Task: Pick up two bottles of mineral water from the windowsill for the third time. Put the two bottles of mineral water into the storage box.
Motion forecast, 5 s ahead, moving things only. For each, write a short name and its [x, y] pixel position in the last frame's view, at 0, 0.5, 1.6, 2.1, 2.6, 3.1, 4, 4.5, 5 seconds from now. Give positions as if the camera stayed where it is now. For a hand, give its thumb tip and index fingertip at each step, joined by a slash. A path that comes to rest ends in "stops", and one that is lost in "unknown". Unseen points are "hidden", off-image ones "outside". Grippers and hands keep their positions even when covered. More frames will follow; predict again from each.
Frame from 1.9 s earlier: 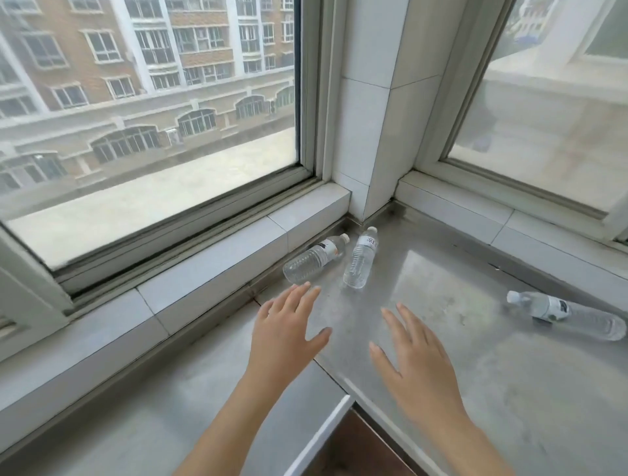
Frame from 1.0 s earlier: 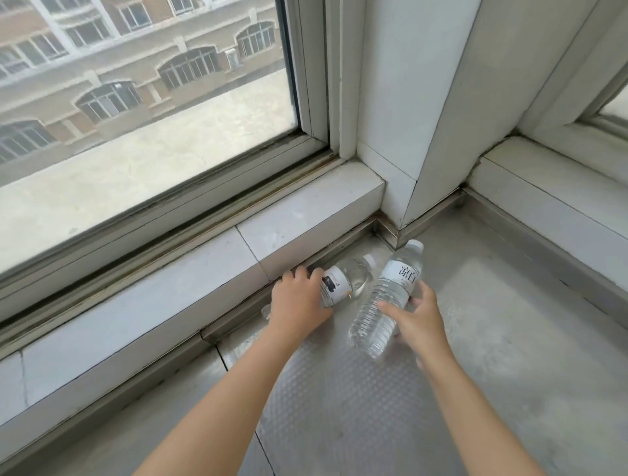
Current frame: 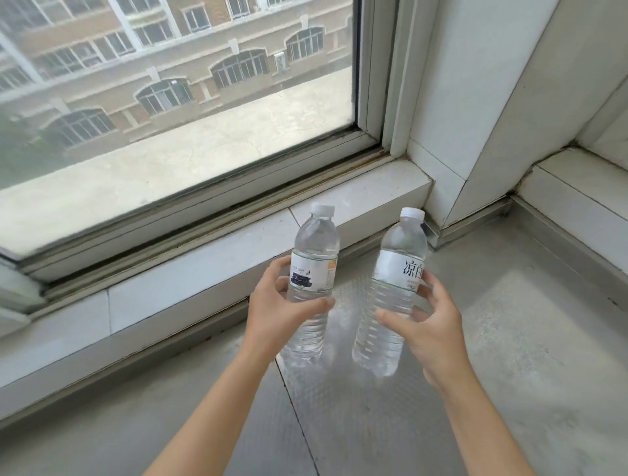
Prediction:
clear water bottle with black-marked white label: [311, 285] [66, 402] hidden hidden hidden hidden hidden hidden hidden
clear water bottle with Chinese characters on white label: [392, 292] [163, 392] hidden hidden hidden hidden hidden hidden hidden
left hand: [333, 304]/[305, 260] [98, 432]/[12, 374] unknown
right hand: [374, 313]/[411, 265] [156, 447]/[177, 334] unknown

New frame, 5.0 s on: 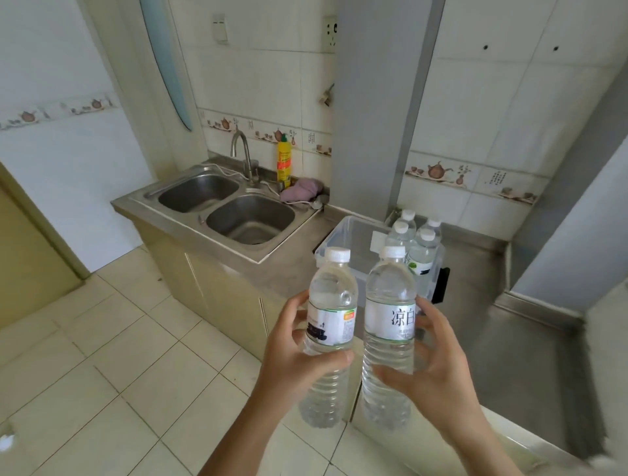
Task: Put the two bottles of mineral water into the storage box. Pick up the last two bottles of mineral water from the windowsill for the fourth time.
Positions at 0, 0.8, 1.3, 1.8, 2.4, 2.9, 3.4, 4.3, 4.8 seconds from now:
clear water bottle with black-marked white label: [329, 337] [367, 213] [364, 226] [364, 240] [364, 237] [352, 236] [352, 236] hidden hidden
clear water bottle with Chinese characters on white label: [390, 337] [384, 179] [374, 182] [369, 196] [368, 196] [369, 206] [371, 221] hidden hidden
left hand: [354, 363]/[324, 296] [373, 207]/[364, 175] [367, 218]/[363, 193] [367, 230]/[364, 205] [371, 223]/[371, 204] [397, 209]/[399, 199] [484, 378]/[517, 366] unknown
right hand: [372, 377]/[407, 302] [376, 217]/[403, 187] [371, 211]/[390, 193] [373, 224]/[381, 208] [369, 227]/[379, 208] [413, 236]/[426, 222] [512, 459]/[562, 472] unknown

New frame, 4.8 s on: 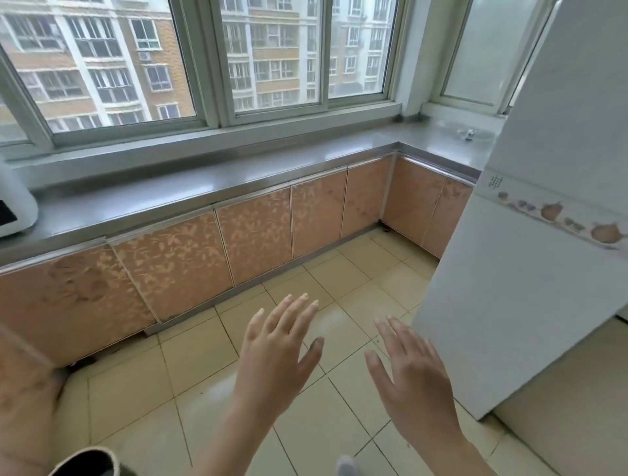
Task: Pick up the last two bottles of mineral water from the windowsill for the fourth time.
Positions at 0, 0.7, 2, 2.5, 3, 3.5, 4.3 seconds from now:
left hand: [320, 339]/[314, 308] [342, 197]/[340, 186] [399, 127]/[400, 123] [431, 120]/[432, 118] [462, 119]/[462, 119] [479, 124]/[483, 118] [473, 140]/[482, 140]
right hand: [372, 354]/[376, 322] [375, 198]/[380, 191] [419, 126]/[426, 126] [447, 117]/[455, 120] [473, 118]/[481, 122] [488, 131]/[508, 127] [491, 134]/[502, 135]

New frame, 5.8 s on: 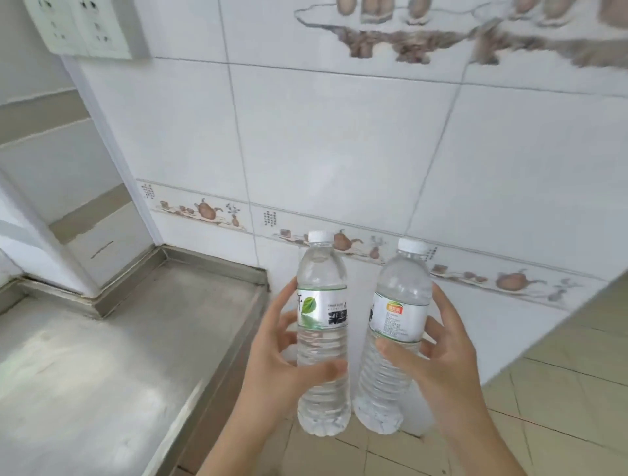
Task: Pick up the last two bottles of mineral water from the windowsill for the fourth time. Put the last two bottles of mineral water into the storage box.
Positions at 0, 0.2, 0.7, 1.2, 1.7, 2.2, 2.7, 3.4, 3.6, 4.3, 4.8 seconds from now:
clear water bottle with green leaf label: [323, 334] [465, 353] outside outside outside outside outside outside outside outside outside
clear water bottle with orange logo on label: [394, 336] [546, 374] outside outside outside outside outside outside outside outside outside
left hand: [347, 375]/[304, 282] [486, 407]/[446, 293] outside outside outside outside outside outside outside outside outside
right hand: [372, 351]/[423, 281] [513, 385]/[580, 317] outside outside outside outside outside outside outside outside outside

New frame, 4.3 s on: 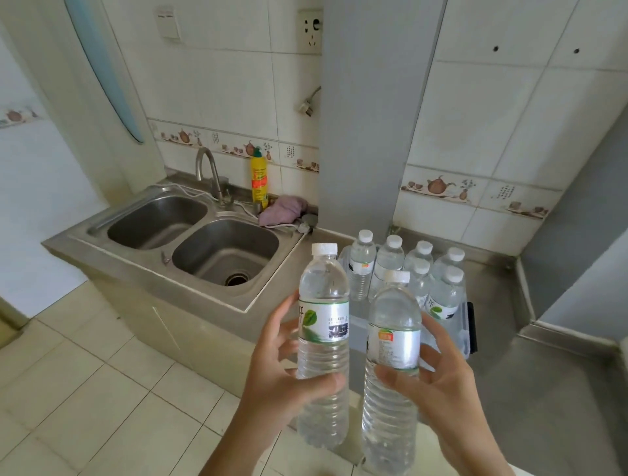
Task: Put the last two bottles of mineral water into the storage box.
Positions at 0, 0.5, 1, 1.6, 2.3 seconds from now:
clear water bottle with green leaf label: [323, 344] [358, 243] [350, 256] [352, 269] [354, 274]
clear water bottle with orange logo on label: [392, 371] [390, 260] [379, 252] [376, 274] [379, 276]
left hand: [342, 390]/[302, 295] [369, 271]/[342, 212] [364, 274]/[350, 242] [367, 286]/[351, 255] [355, 300]/[357, 252]
right hand: [373, 380]/[413, 309] [375, 271]/[405, 232] [361, 267]/[387, 231] [362, 286]/[385, 256] [381, 305]/[377, 248]

